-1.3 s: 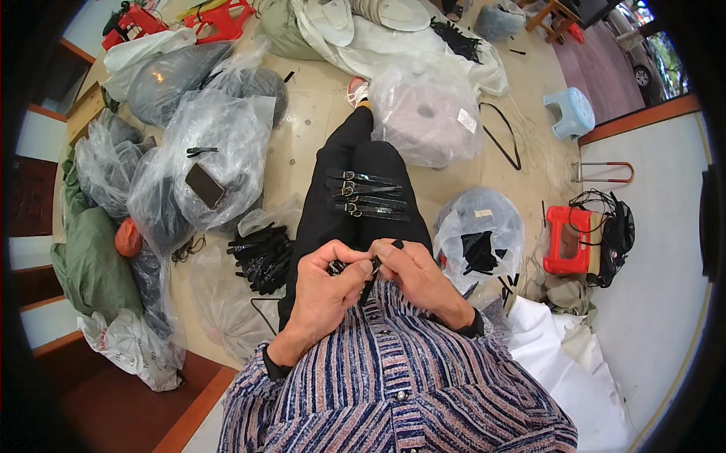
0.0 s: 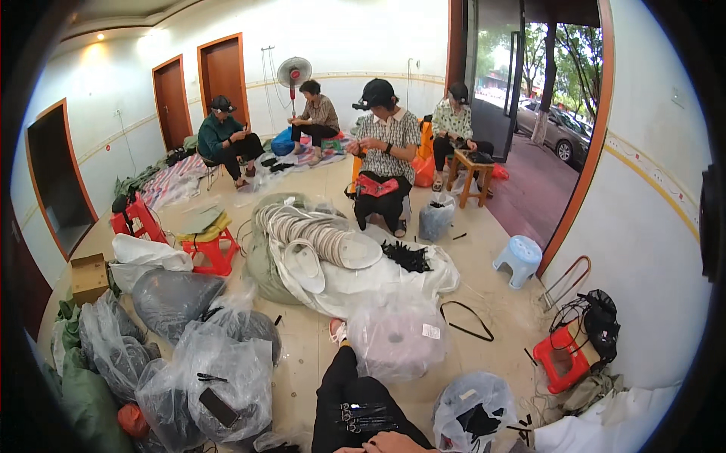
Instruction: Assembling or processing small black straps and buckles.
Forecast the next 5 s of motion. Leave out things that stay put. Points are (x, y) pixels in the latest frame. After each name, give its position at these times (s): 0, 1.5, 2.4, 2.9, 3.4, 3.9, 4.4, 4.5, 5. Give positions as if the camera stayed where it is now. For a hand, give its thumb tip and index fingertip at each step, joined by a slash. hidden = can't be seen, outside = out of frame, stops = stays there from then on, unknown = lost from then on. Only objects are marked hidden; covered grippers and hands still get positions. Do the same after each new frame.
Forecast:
black strap with metal buckle: hidden (349, 436) (354, 446) (353, 449) (356, 438) (355, 433) (361, 450) (358, 445) (350, 406)
left hand: outside/(370, 452) (360, 452)/(354, 436) (361, 449)/(354, 442) outside/(356, 444) (364, 447)/(361, 437) (357, 434)/(354, 438) outside (351, 447)/(349, 447) (327, 409)/(327, 410)
right hand: (366, 448)/(372, 452) (364, 434)/(360, 446) (364, 437)/(363, 443) (364, 446)/(362, 441) (364, 439)/(365, 443) (364, 433)/(365, 439) (370, 451)/(374, 450) (368, 444)/(373, 442) (375, 409)/(374, 403)

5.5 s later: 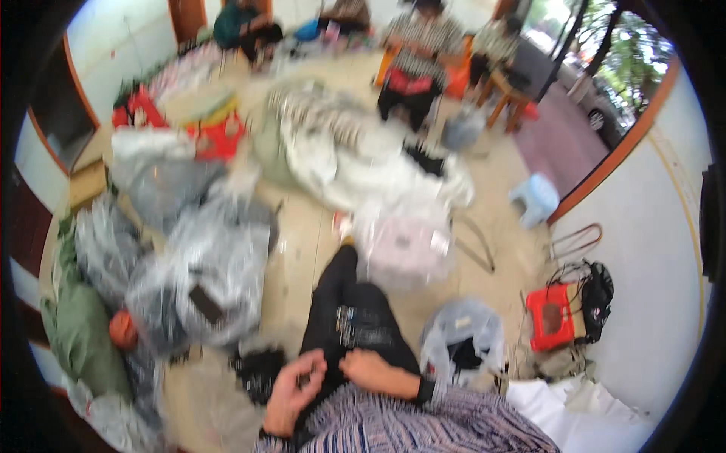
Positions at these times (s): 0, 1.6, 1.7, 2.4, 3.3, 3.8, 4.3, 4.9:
black strap with metal buckle: hidden (351, 371) (351, 373) hidden (336, 388) (340, 390) (343, 404) (357, 420)
handful of small metal buckles: hidden (319, 378) (319, 378) hidden hidden hidden (323, 407) (340, 423)
left hand: (317, 371)/(320, 357) (333, 371)/(336, 362) (334, 372)/(336, 362) (332, 377)/(332, 363) (343, 389)/(344, 379) (345, 394)/(344, 383) (354, 412)/(350, 399) (367, 428)/(366, 415)
right hand: (347, 373)/(349, 366) (361, 381)/(360, 373) (360, 383)/(358, 376) (355, 384)/(350, 381) (353, 384)/(350, 388) (360, 389)/(358, 398) (363, 404)/(366, 415) (372, 421)/(379, 431)

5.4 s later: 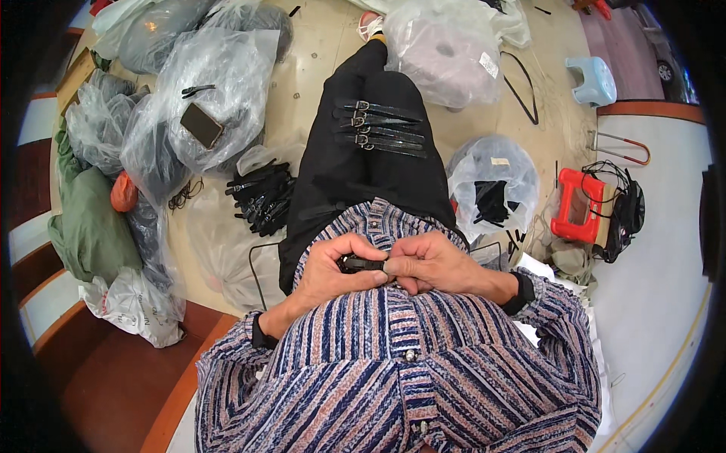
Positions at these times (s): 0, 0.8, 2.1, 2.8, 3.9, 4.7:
black strap with metal buckle: (368, 265) (368, 255) (368, 218) (373, 215) (366, 225) (367, 202)
handful of small metal buckles: (344, 266) (345, 259) (333, 230) (331, 225) (334, 233) hidden
left hand: (382, 276)/(380, 259) (382, 265)/(382, 249) (368, 227)/(366, 215) (356, 220)/(361, 212) (361, 226)/(362, 220) (331, 208)/(339, 190)
right hand: (388, 262)/(391, 279) (389, 255)/(391, 272) (371, 207)/(376, 220) (378, 198)/(387, 234) (361, 250)/(371, 234) (383, 211)/(379, 224)

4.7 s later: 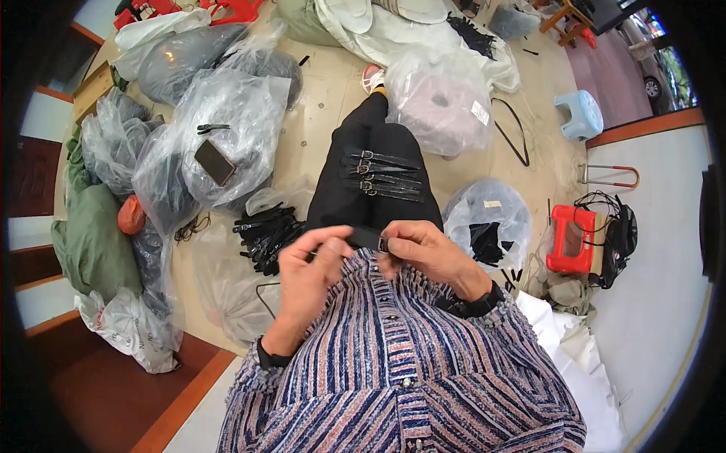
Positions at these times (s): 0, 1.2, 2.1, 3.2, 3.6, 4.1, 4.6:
black strap with metal buckle: (370, 239) (360, 241) (365, 238) (364, 233) (375, 202) (375, 153) (375, 153)
handful of small metal buckles: hidden hidden (348, 247) hidden hidden (294, 202) (305, 241)
left hand: (338, 243)/(345, 229) (373, 251)/(366, 232) (379, 245)/(375, 236) (356, 234)/(353, 231) (349, 202)/(347, 206) (295, 182)/(302, 177) (307, 221)/(322, 210)
right hand: (383, 246)/(380, 258) (381, 238)/(380, 235) (375, 226)/(380, 229) (378, 238)/(378, 240) (409, 210)/(411, 206) (388, 224)/(391, 219) (367, 235)/(369, 227)

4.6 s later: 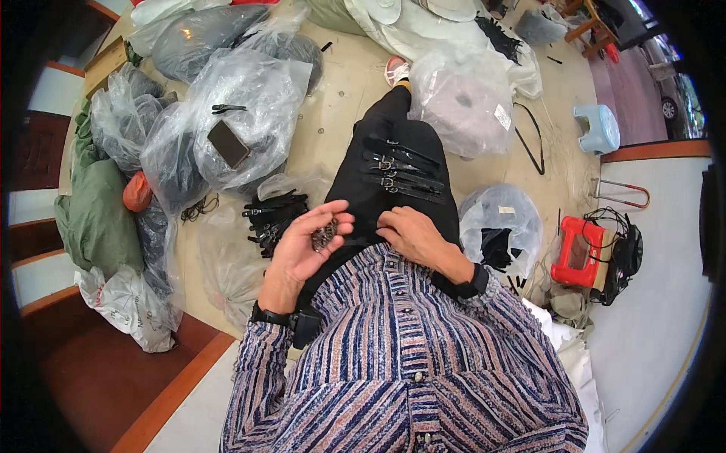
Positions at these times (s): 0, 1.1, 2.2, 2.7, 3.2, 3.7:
black strap: (361, 241) (397, 224) (393, 227) (391, 229) hidden hidden
handful of small metal buckles: (323, 234) (362, 249) (347, 228) (346, 228) hidden hidden
left hand: (327, 214)/(343, 204) (367, 227)/(383, 224) (365, 221)/(372, 208) (367, 223)/(375, 212) (373, 215)/(381, 209) (378, 229)/(384, 223)
right hand: (385, 232)/(387, 224) (386, 237)/(389, 228) (410, 246)/(403, 217) (404, 245)/(401, 223) (398, 243)/(396, 224) (395, 248)/(392, 237)

